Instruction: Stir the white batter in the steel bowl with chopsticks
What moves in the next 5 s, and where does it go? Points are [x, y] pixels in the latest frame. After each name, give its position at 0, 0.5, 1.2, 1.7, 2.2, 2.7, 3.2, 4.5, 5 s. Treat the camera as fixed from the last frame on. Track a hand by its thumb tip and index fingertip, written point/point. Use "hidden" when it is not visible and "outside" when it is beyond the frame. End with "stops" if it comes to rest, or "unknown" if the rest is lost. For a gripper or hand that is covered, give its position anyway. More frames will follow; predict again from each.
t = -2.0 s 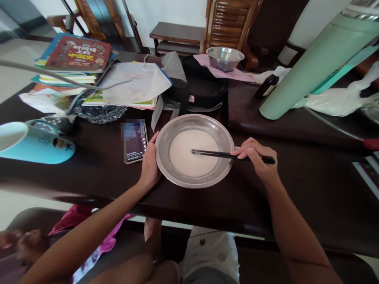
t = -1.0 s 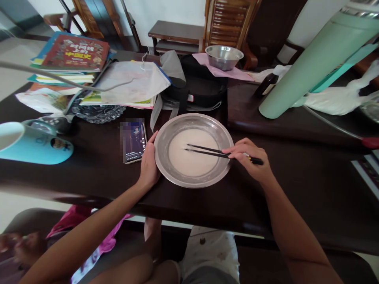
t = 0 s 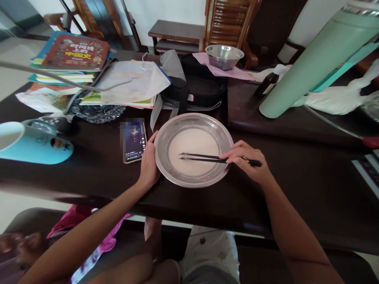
pair of black chopsticks: [221, 159] [230, 155] [230, 155] [224, 161] [226, 154] [231, 159] [221, 158] [233, 160] [221, 157]
right hand: [232, 157]/[226, 165] [239, 151]/[231, 161] [239, 151]/[231, 162] [234, 155]/[228, 166] [236, 152]/[229, 161] [241, 151]/[232, 164] [231, 157]/[226, 164] [243, 149]/[233, 163] [233, 156]/[227, 163]

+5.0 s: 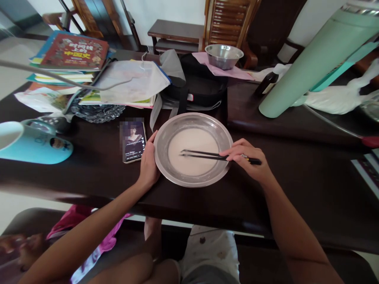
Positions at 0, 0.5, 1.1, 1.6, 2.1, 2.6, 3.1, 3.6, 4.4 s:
pair of black chopsticks: [221, 157] [233, 156] [222, 156] [233, 154] [225, 159] [225, 152] [233, 157] [221, 157] [226, 153]
right hand: [233, 155]/[227, 163] [242, 149]/[233, 162] [232, 156]/[227, 162] [241, 149]/[233, 161] [237, 153]/[229, 164] [233, 153]/[228, 160] [243, 148]/[233, 162] [233, 156]/[227, 163] [236, 152]/[229, 160]

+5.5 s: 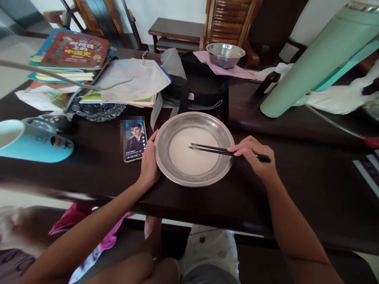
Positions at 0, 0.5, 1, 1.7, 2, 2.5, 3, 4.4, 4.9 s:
pair of black chopsticks: [230, 152] [230, 159] [224, 153] [224, 153] [222, 156] [230, 151] [228, 158] [227, 159] [224, 153]

